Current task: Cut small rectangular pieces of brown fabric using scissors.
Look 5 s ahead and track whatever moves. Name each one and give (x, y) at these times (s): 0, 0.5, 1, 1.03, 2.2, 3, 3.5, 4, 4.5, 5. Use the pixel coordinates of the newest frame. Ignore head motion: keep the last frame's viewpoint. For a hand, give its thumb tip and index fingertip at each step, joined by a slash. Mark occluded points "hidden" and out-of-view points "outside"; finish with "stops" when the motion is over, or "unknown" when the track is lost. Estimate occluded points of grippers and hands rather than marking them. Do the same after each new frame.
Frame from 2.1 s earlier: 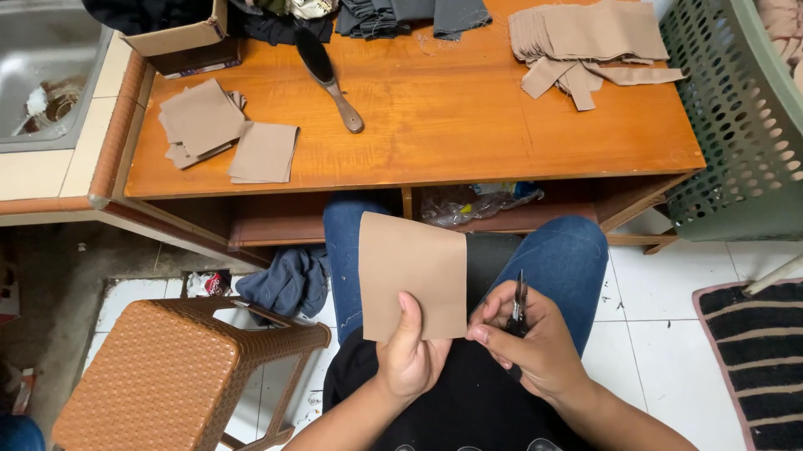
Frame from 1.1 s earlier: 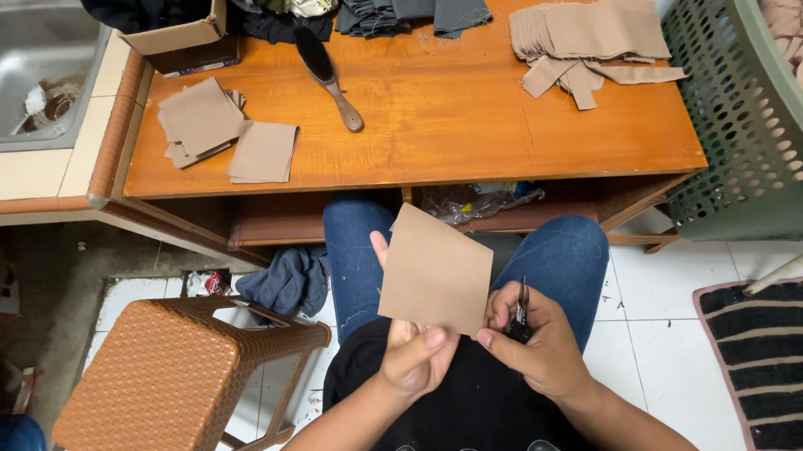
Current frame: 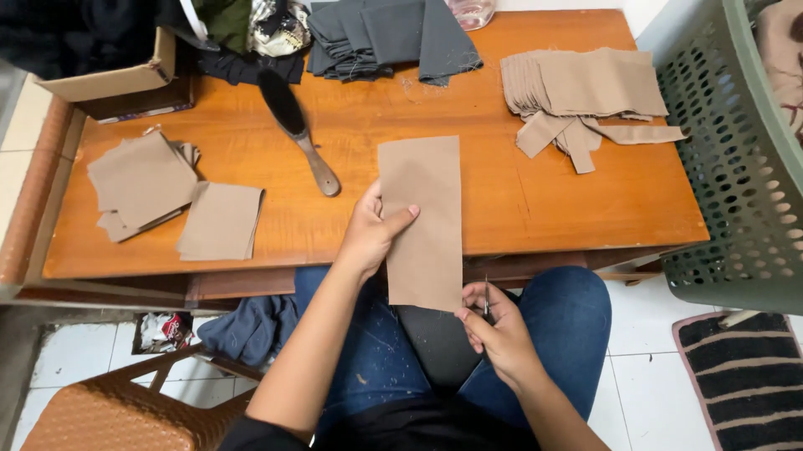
brown rectangular fabric piece: (423, 223) (434, 195) (427, 173) (428, 171) (433, 162) (435, 163) (435, 161) (436, 161) (436, 161) (434, 168)
small black scissors (thread snips): (487, 311) (503, 291) (480, 283) (480, 281) (478, 259) stops
left hand: (417, 207)/(409, 177) (450, 299)/(442, 279) (463, 240)/(452, 224) (462, 239)/(451, 223) (476, 226)/(467, 222) (475, 230)/(461, 219) (474, 226)/(462, 218) (474, 223)/(464, 217) (473, 224)/(465, 219) (473, 235)/(460, 222)
right hand: (459, 310)/(460, 298) (501, 273)/(480, 279) (488, 264)/(465, 278) (488, 262)/(464, 277) (485, 244)/(471, 265) (486, 246)/(474, 268) stops

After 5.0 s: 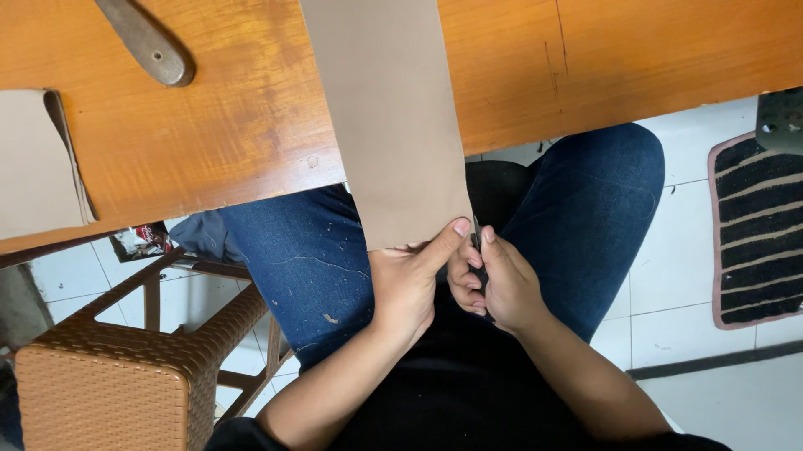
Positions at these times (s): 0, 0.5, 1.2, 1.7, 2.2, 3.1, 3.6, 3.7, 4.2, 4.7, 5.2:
brown rectangular fabric piece: (389, 104) (389, 106) (392, 108) (393, 111) (393, 110) (392, 113) (391, 110) (391, 112) (398, 122) stops
left hand: (467, 223)/(445, 194) (469, 225)/(448, 198) (478, 230)/(460, 211) (479, 233)/(464, 216) (476, 233)/(463, 215) (469, 232)/(458, 217) (456, 215)/(441, 199) (457, 216)/(443, 208) (472, 232)/(457, 218) (475, 234)/(457, 216) (477, 237)/(461, 220)
right hand: (487, 228)/(470, 266) (487, 227)/(470, 265) (489, 226)/(473, 264) (491, 226)/(472, 265) (490, 225)/(473, 264) (488, 223)/(471, 264) (493, 215)/(464, 249) (490, 216)/(460, 245) (491, 222)/(467, 261) stops

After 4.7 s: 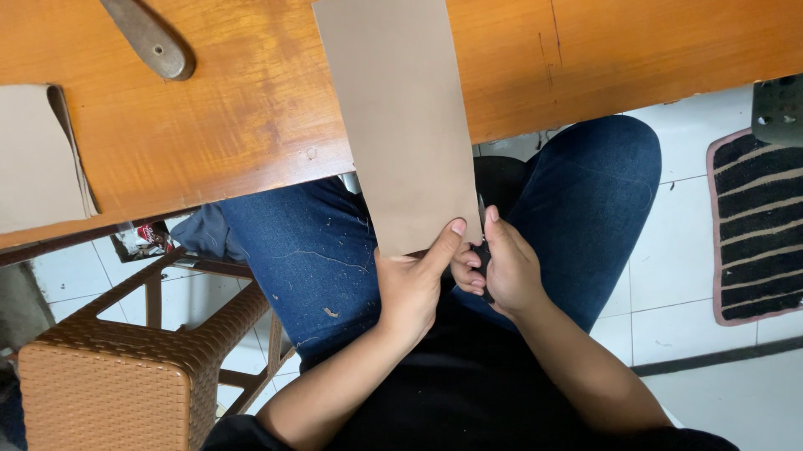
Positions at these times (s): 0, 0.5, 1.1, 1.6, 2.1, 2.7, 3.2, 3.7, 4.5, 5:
brown rectangular fabric piece: (399, 116) (398, 118) (400, 120) (400, 120) (401, 121) (405, 126) (407, 127) stops
left hand: (471, 223)/(453, 205) (473, 225)/(458, 210) (474, 228)/(465, 217) (471, 227)/(464, 223) (476, 230)/(463, 216) (476, 231)/(466, 231) (473, 227)/(460, 227) stops
right hand: (490, 211)/(469, 255) (491, 214)/(469, 253) (491, 211)/(467, 257) (492, 212)/(465, 255) (490, 209)/(459, 248) (495, 207)/(458, 246) (496, 201)/(450, 245) (498, 202)/(454, 246) (495, 206)/(450, 242) (494, 206)/(445, 233)

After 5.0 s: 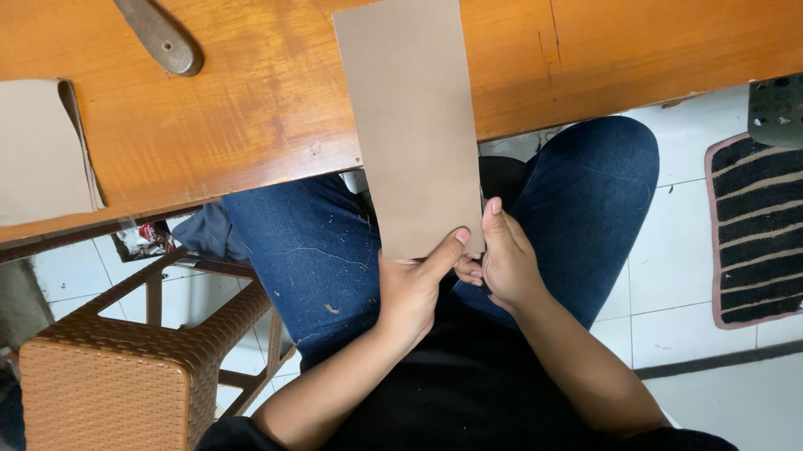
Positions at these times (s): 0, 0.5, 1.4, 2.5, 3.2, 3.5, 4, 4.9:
brown rectangular fabric piece: (409, 127) (413, 132) (411, 134) (412, 141) (412, 143) stops
left hand: (473, 226)/(459, 221) (475, 232)/(471, 250) (464, 241)/(444, 207) (474, 238)/(460, 233) (477, 240)/(462, 236) (474, 239)/(459, 240) (465, 258)/(446, 222) (467, 259)/(448, 220)
right hand: (494, 200)/(446, 228) (501, 196)/(450, 227) (495, 198)/(448, 190) (494, 184)/(451, 218) (498, 182)/(450, 202) (500, 184)/(453, 192) stops

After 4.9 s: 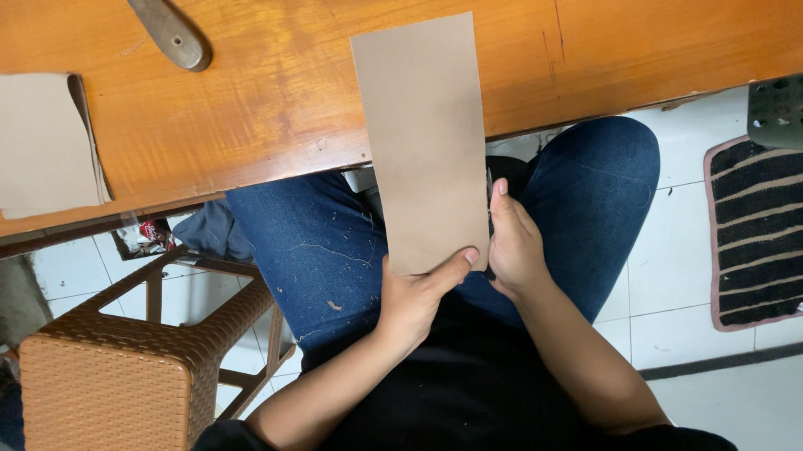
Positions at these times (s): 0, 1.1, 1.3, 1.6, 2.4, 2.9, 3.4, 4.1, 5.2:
brown rectangular fabric piece: (422, 145) (423, 146) (422, 146) (420, 146) (420, 150) (420, 152) (421, 154) (422, 160) (422, 163)
left hand: (472, 255)/(453, 217) (480, 244)/(465, 239) (479, 242)/(465, 237) (480, 244)/(465, 239) (478, 248)/(463, 245) stops
right hand: (502, 181)/(458, 184) (502, 181)/(460, 222) (502, 180)/(460, 221) (502, 178)/(459, 220) (503, 179)/(459, 218) stops

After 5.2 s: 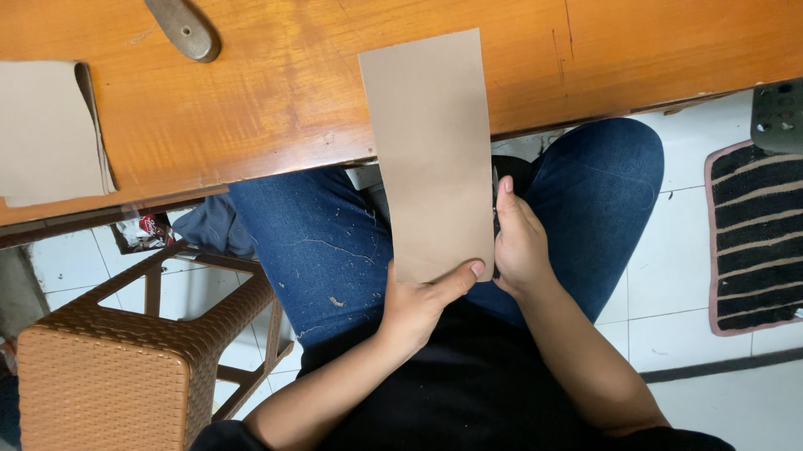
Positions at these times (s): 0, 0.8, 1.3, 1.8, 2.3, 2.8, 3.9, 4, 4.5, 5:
right hand: (517, 173)/(468, 209) (516, 170)/(467, 203) (517, 170)/(468, 203) (517, 168)/(467, 199) (519, 161)/(468, 192) (519, 162)/(468, 193) (516, 160)/(468, 196) (515, 160)/(467, 196) (512, 159)/(464, 195) (510, 158)/(461, 192)

